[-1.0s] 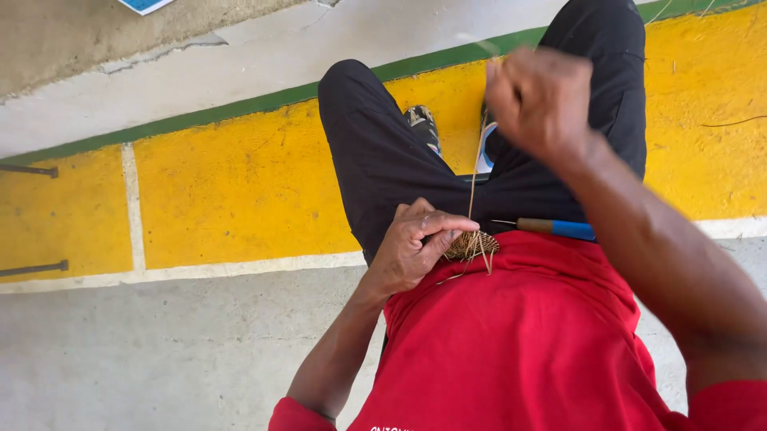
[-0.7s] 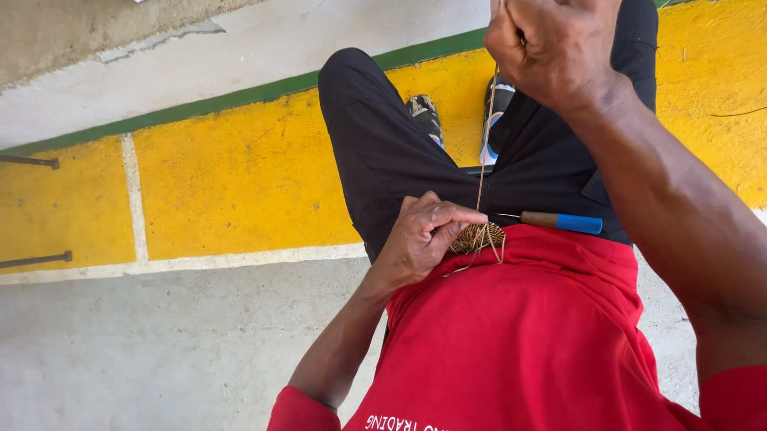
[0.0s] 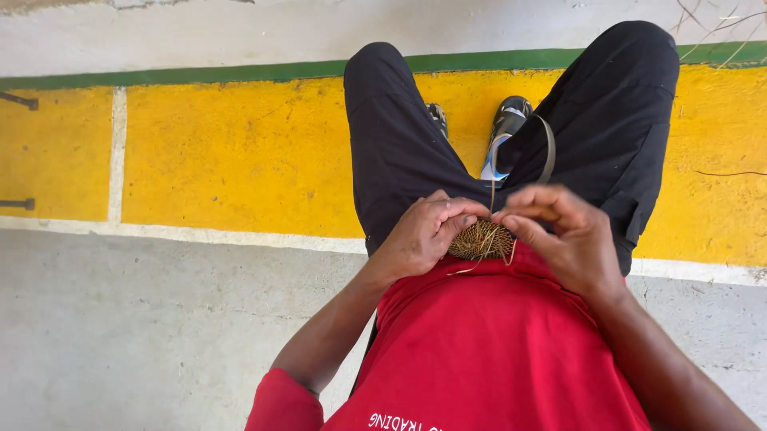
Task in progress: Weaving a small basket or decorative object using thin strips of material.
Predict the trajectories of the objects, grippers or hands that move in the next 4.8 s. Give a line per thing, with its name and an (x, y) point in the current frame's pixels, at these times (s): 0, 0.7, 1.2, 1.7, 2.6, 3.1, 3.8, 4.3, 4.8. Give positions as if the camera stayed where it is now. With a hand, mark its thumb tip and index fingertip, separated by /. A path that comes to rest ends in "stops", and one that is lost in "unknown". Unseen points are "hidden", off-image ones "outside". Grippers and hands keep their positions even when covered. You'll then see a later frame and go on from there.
thin weaving strip: (542, 122) (540, 182) (508, 287) (496, 201) (508, 168) (534, 118) (564, 194) (501, 325) (509, 160)
left hand: (477, 218)/(487, 212) (478, 219)/(489, 208) (480, 228)/(496, 222) (481, 221)/(494, 216) (479, 221)/(483, 214) (480, 217)/(491, 209) (484, 227)/(498, 209) (472, 238)/(504, 227) (478, 219)/(493, 213)
right hand: (513, 220)/(516, 202) (490, 235)/(489, 223) (498, 223)/(492, 212) (505, 200)/(501, 192) (583, 22)/(580, 50) (519, 220)/(523, 200) (502, 239)/(502, 228) (501, 226)/(486, 221) (545, 125)/(536, 125)

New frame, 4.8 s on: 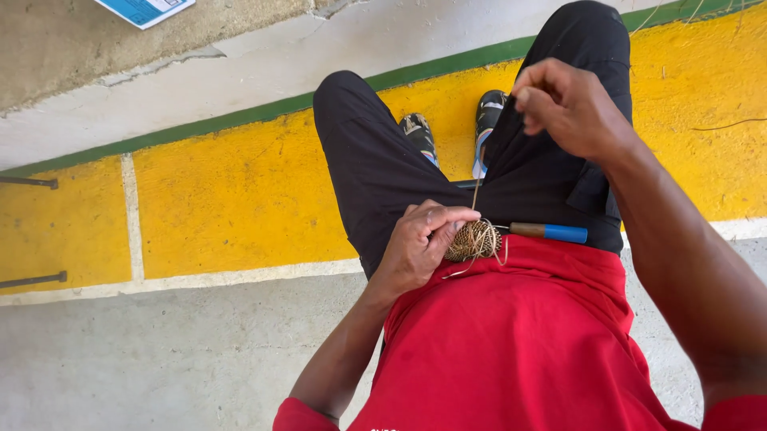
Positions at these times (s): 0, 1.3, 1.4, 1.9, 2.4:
thin weaving strip: (483, 162) (500, 131) (503, 145) (505, 150) (522, 224)
right hand: (510, 123)/(502, 124) (508, 208)/(506, 185) (499, 214)/(496, 200) (488, 216)/(486, 211) (499, 202)/(486, 196)

